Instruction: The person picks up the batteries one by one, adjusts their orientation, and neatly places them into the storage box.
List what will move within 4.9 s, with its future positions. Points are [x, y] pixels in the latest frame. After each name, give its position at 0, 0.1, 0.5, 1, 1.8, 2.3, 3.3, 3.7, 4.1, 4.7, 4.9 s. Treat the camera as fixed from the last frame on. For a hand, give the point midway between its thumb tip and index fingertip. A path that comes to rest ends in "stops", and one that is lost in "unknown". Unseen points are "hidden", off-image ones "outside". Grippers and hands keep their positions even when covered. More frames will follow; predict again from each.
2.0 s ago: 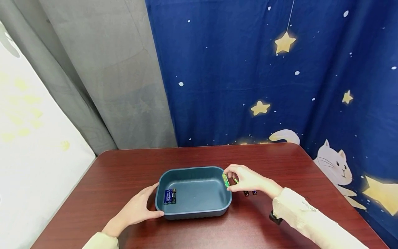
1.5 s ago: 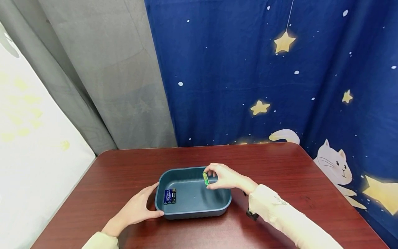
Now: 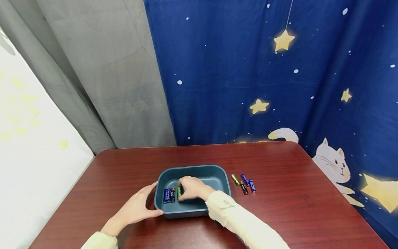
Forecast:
blue battery with white lettering: [252, 186] [252, 186] [252, 186] [252, 186] [252, 186] [252, 186] [252, 186] [253, 187] [254, 187] [253, 178] [251, 176]
right hand: [175, 195] [175, 196] [173, 197] [173, 192] [197, 179] [222, 174] [250, 184] [250, 188] [251, 189] [249, 180] [246, 178]

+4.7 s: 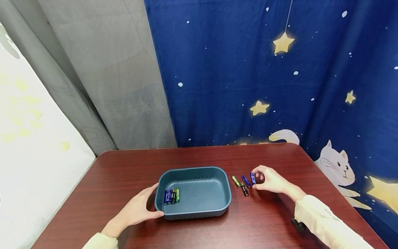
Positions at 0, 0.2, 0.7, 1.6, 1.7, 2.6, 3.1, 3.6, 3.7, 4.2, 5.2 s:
blue battery with white lettering: [253, 179] [251, 177] [240, 172] [206, 178] [202, 178] [186, 187] [182, 194] stops
right hand: [250, 182] [247, 179] [236, 174] [202, 179] [198, 181] [181, 189] [178, 196] [177, 196] [177, 195] [187, 187] [229, 175]

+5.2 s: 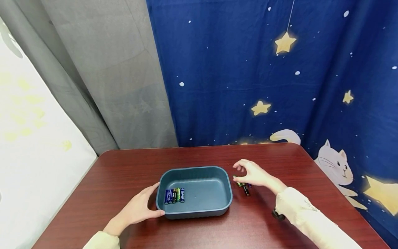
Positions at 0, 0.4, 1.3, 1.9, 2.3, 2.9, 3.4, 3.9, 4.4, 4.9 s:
dark blue battery: [249, 185] [249, 185] [248, 181] [249, 177] [245, 173] [228, 171] [211, 176] [199, 182] [193, 187] [189, 191]
right hand: [231, 175] [246, 179] [245, 183] [246, 180] [240, 176] [224, 173] [207, 178] [195, 184] [187, 190] [184, 193]

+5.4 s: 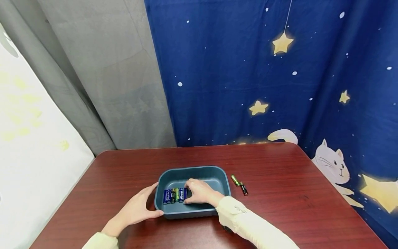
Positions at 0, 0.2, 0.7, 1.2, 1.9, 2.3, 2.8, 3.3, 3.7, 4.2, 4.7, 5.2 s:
black battery: [244, 189] [244, 189] [244, 189] [244, 189] [244, 189] [244, 189] [244, 189] [244, 189] [246, 189] [244, 183] [239, 178] [231, 172]
right hand: [180, 197] [180, 197] [180, 195] [191, 186] [221, 181] [232, 182] [239, 189] [241, 192] [241, 192] [240, 184] [235, 180] [227, 173]

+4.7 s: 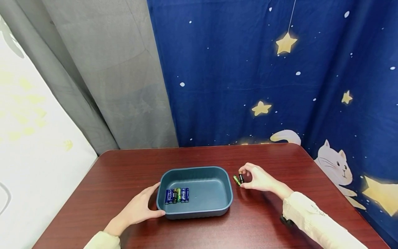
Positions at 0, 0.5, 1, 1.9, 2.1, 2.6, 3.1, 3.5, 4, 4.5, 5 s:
black battery: [241, 179] [233, 173] [219, 174] [198, 185] [196, 187] [191, 192] stops
right hand: [237, 180] [229, 174] [214, 175] [193, 185] [190, 189] [187, 194] [185, 197] [184, 196] [190, 181] [210, 172] [223, 174]

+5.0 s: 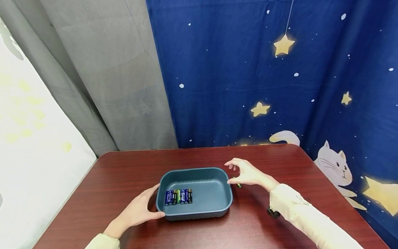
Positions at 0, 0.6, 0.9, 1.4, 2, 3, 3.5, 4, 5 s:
lime green and black battery: [239, 185] [239, 185] [239, 185] [238, 182] [237, 175] [226, 171] [211, 181] [201, 185] [194, 195]
right hand: [223, 175] [234, 179] [234, 184] [235, 185] [234, 179] [222, 174] [206, 184] [197, 188] [190, 198]

